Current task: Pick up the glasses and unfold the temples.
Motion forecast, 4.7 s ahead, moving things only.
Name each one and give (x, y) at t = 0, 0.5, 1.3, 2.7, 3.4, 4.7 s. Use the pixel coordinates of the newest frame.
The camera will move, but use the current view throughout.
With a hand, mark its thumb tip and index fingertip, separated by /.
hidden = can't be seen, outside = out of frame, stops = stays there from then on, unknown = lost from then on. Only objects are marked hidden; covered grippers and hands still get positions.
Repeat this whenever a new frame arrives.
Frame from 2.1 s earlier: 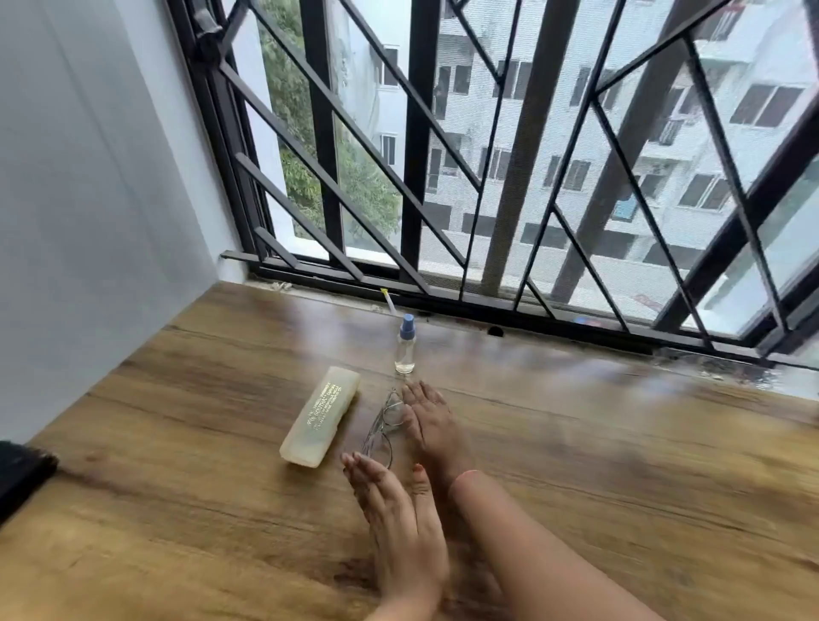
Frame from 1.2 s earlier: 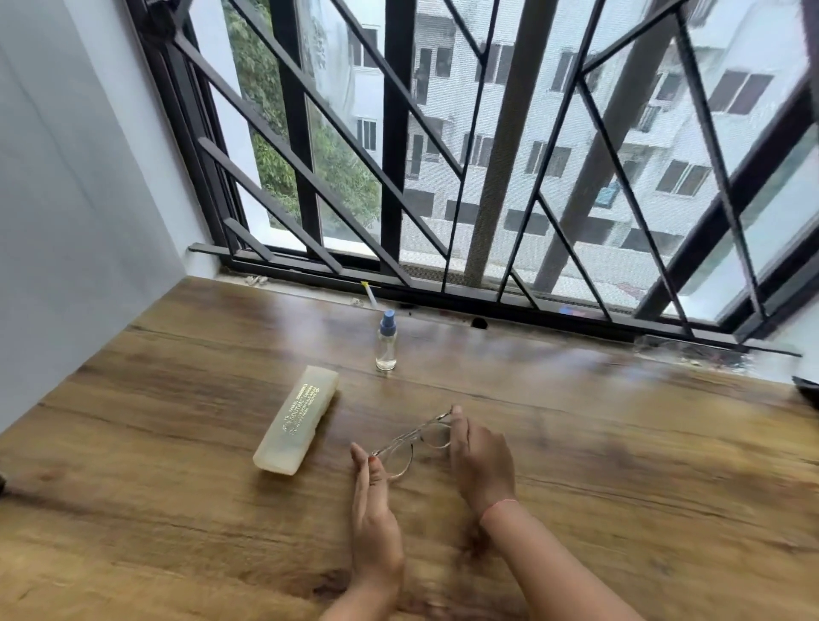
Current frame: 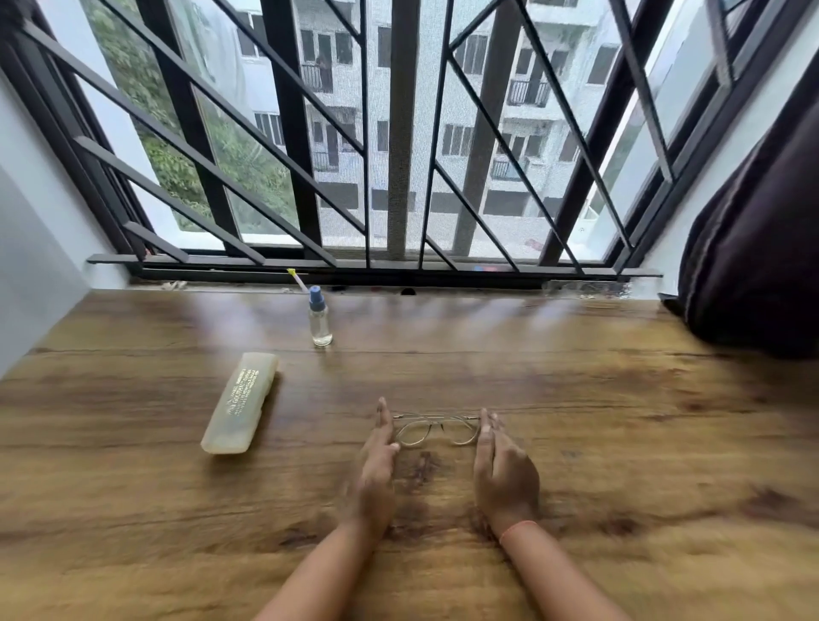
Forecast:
thin metal-framed eyeglasses: (436, 428) (436, 431) (437, 431) (422, 404) (427, 424) (454, 444)
left hand: (393, 448)/(383, 405) (400, 450)/(384, 398) (415, 449)/(387, 394) (426, 417)/(428, 402) (438, 424)/(443, 414) (443, 427)/(438, 430)
right hand: (490, 430)/(482, 409) (488, 431)/(482, 411) (488, 432)/(481, 410) (483, 435)/(478, 408) (473, 439)/(475, 417) (478, 444)/(470, 428)

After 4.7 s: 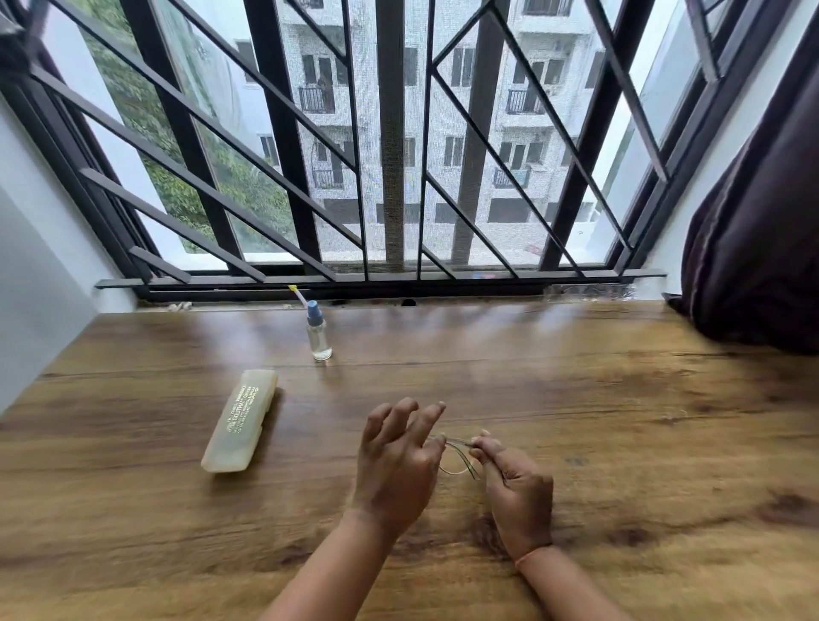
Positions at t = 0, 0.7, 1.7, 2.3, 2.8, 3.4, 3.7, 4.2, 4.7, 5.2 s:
thin metal-framed eyeglasses: (452, 455) (444, 451) (423, 448) (401, 441) (393, 442) (413, 423) (419, 419) (416, 422) (411, 423) (422, 426)
left hand: (440, 438)/(436, 441) (435, 426)/(431, 430) (367, 416)/(364, 395) (366, 419)/(365, 400) (361, 420)/(361, 402) (363, 403)/(358, 384) (355, 398)/(351, 379) (352, 398)/(344, 377) (341, 398)/(329, 375) (347, 394)/(340, 376)
right hand: (479, 454)/(469, 438) (479, 454)/(471, 441) (482, 453)/(475, 439) (423, 434)/(418, 417) (417, 436)/(408, 433) (432, 397)/(429, 382) (474, 383)/(478, 367) (489, 396)/(489, 379) (487, 417)/(494, 395) (485, 432)/(490, 413)

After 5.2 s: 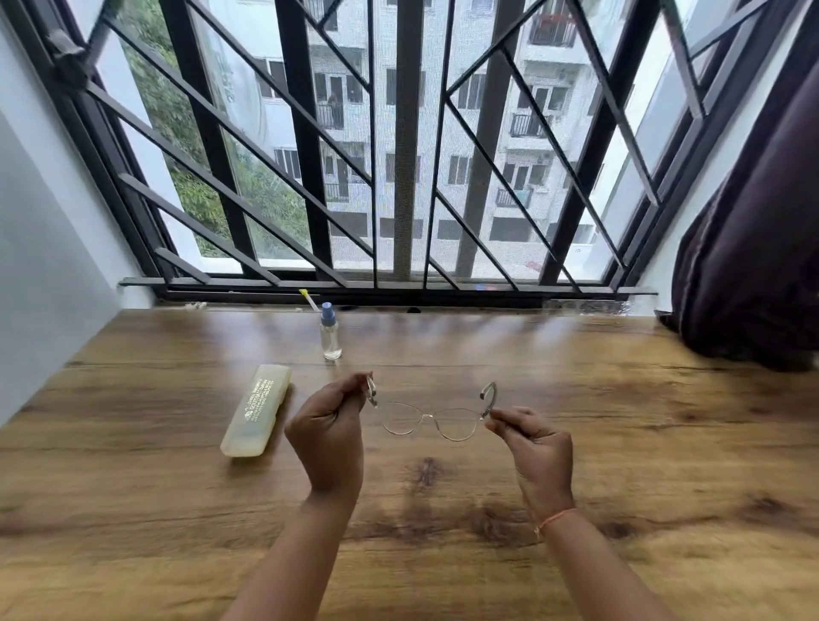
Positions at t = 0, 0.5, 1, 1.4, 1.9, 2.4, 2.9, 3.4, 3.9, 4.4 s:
thin metal-framed eyeglasses: (429, 416) (446, 419) (473, 393) (488, 408) (483, 396) (463, 396) (448, 390) (456, 397) (433, 420) (427, 431)
left hand: (362, 382)/(358, 365) (372, 385)/(361, 362) (470, 403)/(468, 389) (482, 391)/(481, 390) (467, 370)/(467, 368) (395, 358)/(382, 343) (379, 361)/(368, 348) (392, 382)/(381, 364) (379, 408)/(388, 383) (374, 429)/(382, 403)
right hand: (485, 427)/(490, 408) (499, 417)/(503, 402) (509, 402)/(507, 397) (508, 405)/(507, 405) (509, 384)/(508, 373) (579, 381)/(584, 344) (532, 404)/(531, 374) (528, 390)/(529, 364) (489, 411)/(482, 383) (482, 421)/(472, 402)

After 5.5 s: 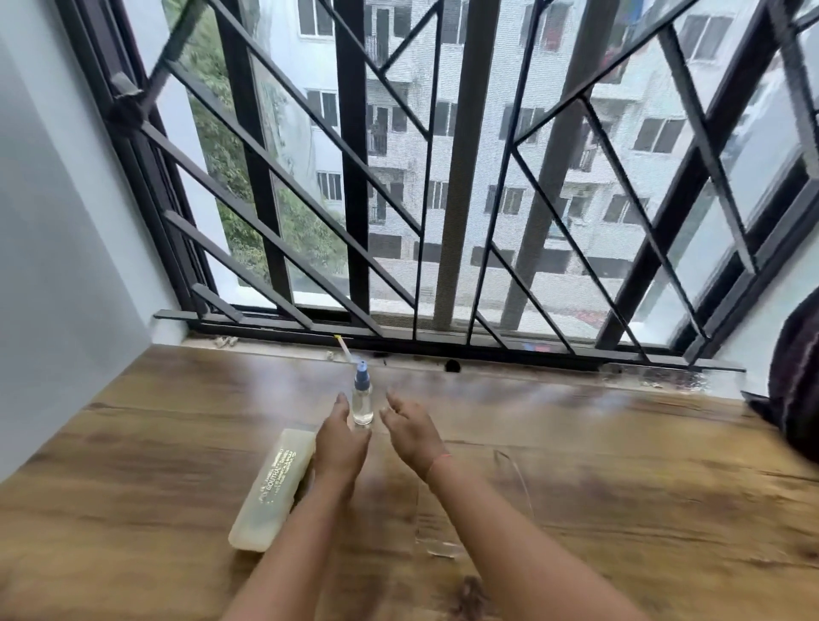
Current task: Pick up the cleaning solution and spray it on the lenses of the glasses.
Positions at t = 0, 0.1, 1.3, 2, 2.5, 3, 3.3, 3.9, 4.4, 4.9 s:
thin metal-framed eyeglasses: (461, 531) (461, 531) (461, 531) (461, 531) (461, 531) (461, 531) (461, 531) (476, 532) (488, 490) (482, 420)
clear spray bottle with blue nozzle: (362, 397) (361, 394) (621, 526) (613, 570) (613, 563) stops
left hand: (369, 427)/(343, 395) (368, 421)/(347, 395) (622, 587)/(643, 534) outside/(630, 577) (466, 560)/(488, 514) (382, 551)/(407, 505) (402, 545)/(424, 509) (417, 541)/(427, 519) (432, 489)/(438, 482) (419, 414)/(433, 404)
right hand: (383, 412)/(375, 400) (371, 412)/(360, 397) (615, 556)/(603, 498) (610, 607)/(606, 539) (615, 575)/(694, 524) (581, 564)/(658, 514) (586, 558)/(659, 519) (582, 560)/(649, 516) (578, 565)/(640, 514) (582, 562)/(653, 518)

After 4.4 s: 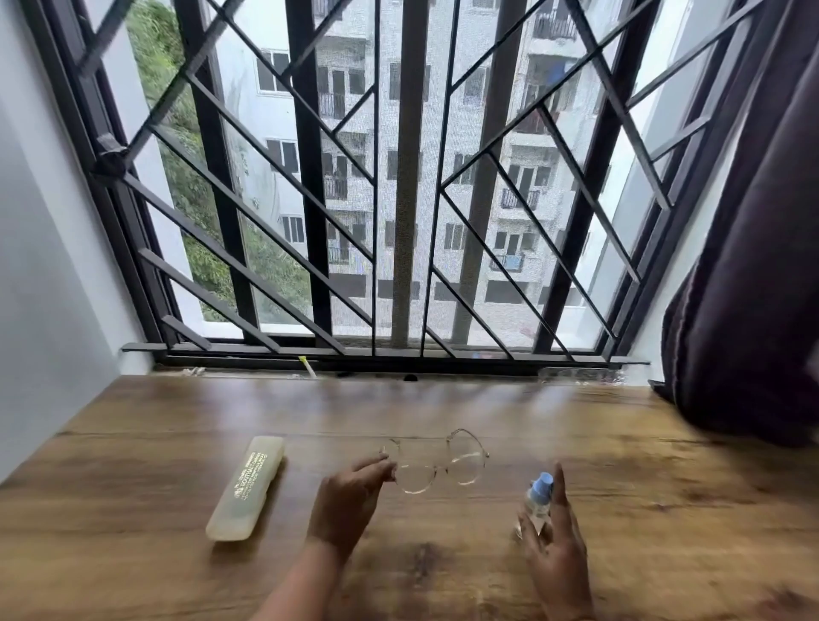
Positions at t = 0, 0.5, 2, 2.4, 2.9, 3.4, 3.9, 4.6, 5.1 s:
thin metal-framed eyeglasses: (438, 466) (432, 411) (474, 320) (475, 329) (457, 331) (459, 329) (456, 332) (439, 336) (437, 354)
clear spray bottle with blue nozzle: (536, 505) (538, 504) (623, 471) (561, 390) (510, 388) (501, 389) (546, 379) (586, 427) (569, 476)
left hand: (389, 466)/(394, 462) (377, 408)/(388, 398) (405, 310)/(410, 298) (408, 315)/(414, 304) (397, 320)/(403, 307) (397, 321)/(400, 309) (393, 323)/(396, 311) (379, 327)/(383, 316) (374, 346)/(379, 332)
right hand: (515, 523)/(552, 463) (518, 519)/(561, 465) (609, 416)/(568, 377) (526, 386)/(573, 304) (495, 386)/(521, 313) (489, 388)/(509, 321) (540, 387)/(562, 316) (565, 429)/(577, 396) (549, 481)/(559, 455)

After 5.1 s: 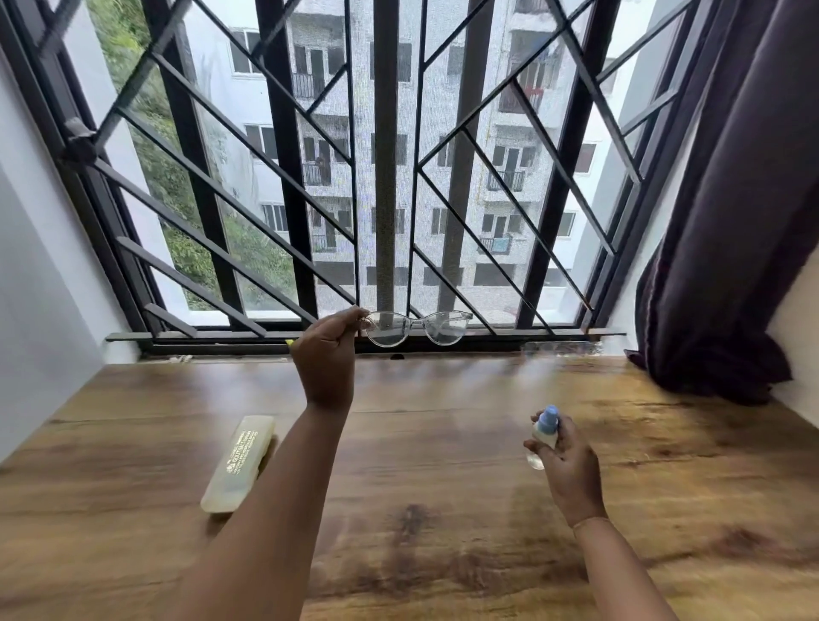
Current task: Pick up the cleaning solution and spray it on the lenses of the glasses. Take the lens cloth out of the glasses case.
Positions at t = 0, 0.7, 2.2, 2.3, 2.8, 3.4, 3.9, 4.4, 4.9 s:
thin metal-framed eyeglasses: (416, 327) (416, 336) (419, 398) (420, 412) (420, 451) (417, 453) (408, 444) stops
clear spray bottle with blue nozzle: (544, 437) (542, 457) stops
left hand: (355, 321)/(359, 308) (359, 330)/(361, 318) (370, 394)/(372, 378) (371, 412)/(374, 395) (373, 464)/(376, 443) (368, 460)/(379, 437) (317, 469)/(315, 443) (261, 493)/(177, 476) (254, 495)/(190, 474)
right hand: (526, 443)/(535, 419) (529, 464)/(538, 443) (479, 399)/(465, 386) (475, 420)/(464, 403) (471, 469)/(461, 445) (471, 472)/(462, 449) (465, 451)/(473, 425) (287, 477)/(267, 449) (257, 446)/(240, 439)

